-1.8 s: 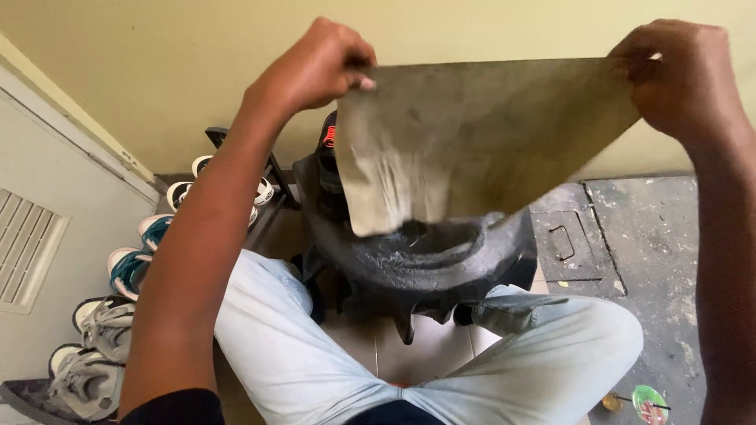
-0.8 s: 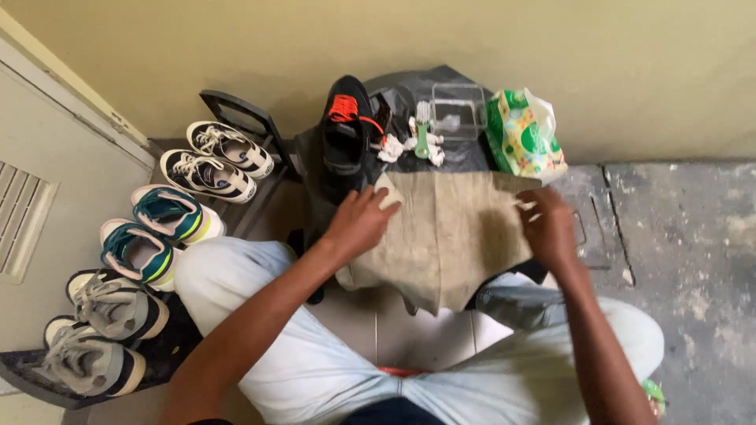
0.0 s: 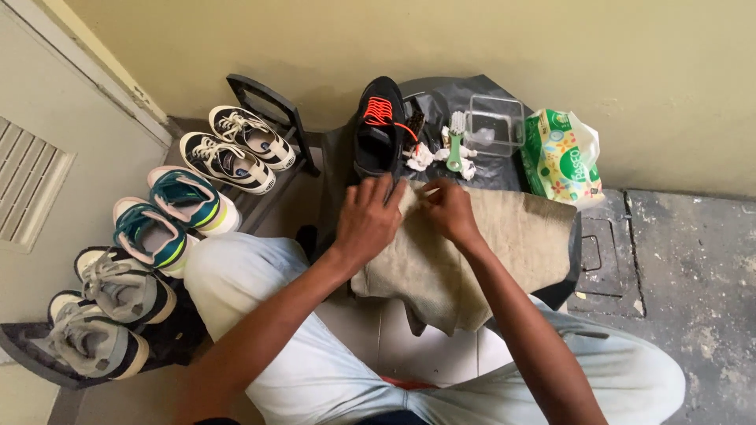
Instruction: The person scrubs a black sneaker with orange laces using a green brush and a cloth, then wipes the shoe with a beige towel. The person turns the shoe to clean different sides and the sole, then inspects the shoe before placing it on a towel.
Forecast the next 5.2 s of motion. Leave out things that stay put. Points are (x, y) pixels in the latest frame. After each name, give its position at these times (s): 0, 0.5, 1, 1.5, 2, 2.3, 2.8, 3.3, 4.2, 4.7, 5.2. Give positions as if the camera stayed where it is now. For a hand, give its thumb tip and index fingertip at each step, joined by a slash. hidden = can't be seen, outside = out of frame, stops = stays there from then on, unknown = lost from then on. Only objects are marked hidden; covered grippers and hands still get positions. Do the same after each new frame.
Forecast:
beige towel: (461, 251) (459, 245) (462, 248) (456, 249) (466, 245) (486, 240) (486, 240) (486, 240) (451, 242) (436, 228) (442, 228)
black sneaker with orange laces: (379, 128) (368, 120) (347, 90) (391, 131) (460, 226) (466, 225) (470, 221) (474, 227) (466, 237) (467, 245) (464, 245)
green and white tissue pack: (562, 158) (562, 158) (562, 158) (562, 158) (562, 158) (575, 160) (554, 140) (547, 137) stops
left hand: (393, 206)/(403, 183) (370, 165)/(361, 158) (340, 157)/(333, 160) (367, 194)/(359, 191) (451, 293)/(446, 285) (463, 290)/(456, 285) (473, 285)/(470, 281) (499, 296)/(480, 279) (381, 195)/(374, 191) (370, 178)/(370, 175) (360, 191)/(356, 161)
right hand: (423, 205)/(423, 192) (413, 189)/(412, 186) (395, 168)/(396, 164) (478, 191)/(472, 178) (551, 219)/(564, 218) (572, 202)/(595, 184) (562, 167)/(576, 176) (557, 175)/(578, 159) (487, 259)/(496, 219) (489, 260)/(492, 224) (549, 232)/(560, 225)

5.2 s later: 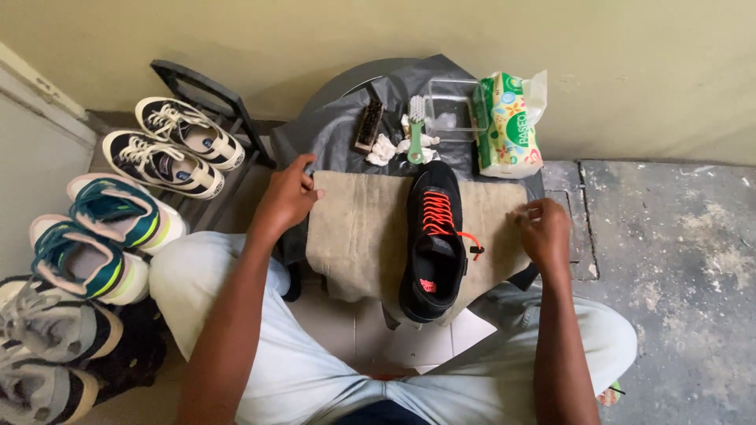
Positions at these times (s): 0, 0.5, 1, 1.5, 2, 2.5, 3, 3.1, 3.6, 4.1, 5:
beige towel: (411, 238) (416, 262) stops
black sneaker with orange laces: (433, 240) (433, 240) (434, 237) (433, 237) (435, 239) (459, 254) (491, 226) (480, 214) (440, 160) (434, 157) (430, 173)
left hand: (320, 192)/(312, 158) (373, 200)/(377, 179) (418, 257)/(426, 219) (430, 256)/(425, 226) (435, 244)/(437, 239) (423, 228)/(414, 204) (416, 216)/(415, 169) (410, 199)/(405, 164) (374, 159)/(363, 142) (370, 155)/(361, 148) (339, 162)/(357, 144)
right hand: (516, 217)/(526, 210) (496, 224)/(501, 216) (438, 250)/(433, 247) (462, 258)/(472, 238) (457, 258)/(463, 234) (485, 267)/(477, 232) (516, 211)/(500, 188) (508, 200)/(495, 179) (525, 219)/(517, 182) (504, 198)/(502, 185) (505, 245)/(520, 213)

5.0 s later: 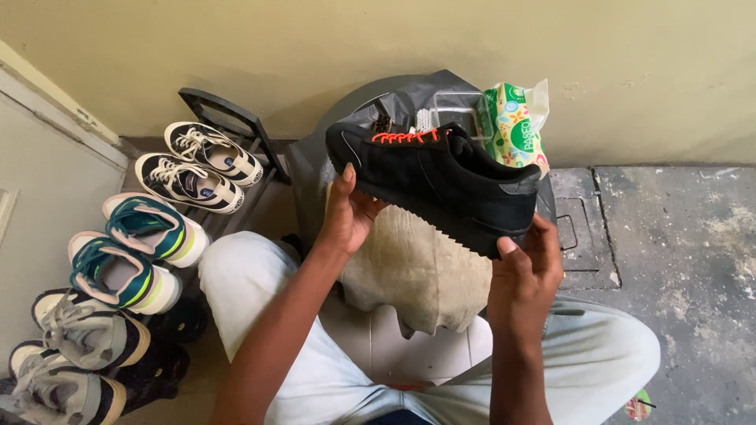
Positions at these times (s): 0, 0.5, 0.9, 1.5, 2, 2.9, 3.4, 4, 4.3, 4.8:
black sneaker with orange laces: (437, 179) (430, 191) (436, 176) (445, 200) (467, 209) (444, 213) (469, 222) (458, 243) (446, 243) (445, 245)
left hand: (349, 171)/(366, 153) (340, 168)/(366, 158) (352, 167)/(369, 153) (433, 256)/(367, 187) (448, 272)/(441, 278) (430, 230)/(416, 176) (446, 267)/(434, 204) (449, 254)/(438, 200) (461, 240)/(433, 205) (415, 270)/(385, 245)
right hand: (508, 240)/(522, 210) (523, 241)/(514, 231) (491, 236)/(517, 197) (495, 212)/(503, 188) (491, 236)/(482, 197) (446, 246)/(472, 196) (461, 277)/(477, 259) (466, 266)/(478, 229) (453, 252)/(475, 223) (482, 193)/(489, 167)

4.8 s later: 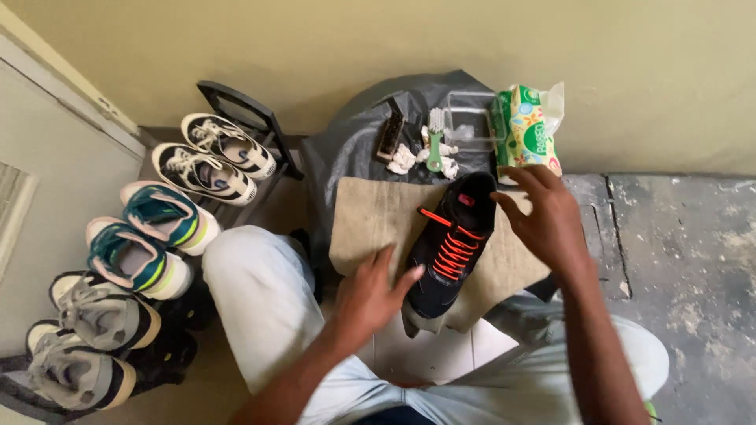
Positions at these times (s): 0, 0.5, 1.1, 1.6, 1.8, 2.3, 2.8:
black sneaker with orange laces: (452, 244) (460, 245) (442, 264) (436, 262) (437, 259) (281, 212) (238, 300)
left hand: (422, 267)/(393, 242) (408, 291)/(384, 250) (464, 205)/(447, 181) (436, 286)/(418, 243) (426, 292)/(415, 243) (297, 280)/(253, 242) (263, 334)/(220, 327)
right hand: (492, 194)/(500, 168) (531, 205)/(539, 207) (457, 304)/(472, 320) (448, 295)/(476, 255) (447, 296)/(477, 254) (321, 264)/(332, 191) (284, 312)/(269, 267)

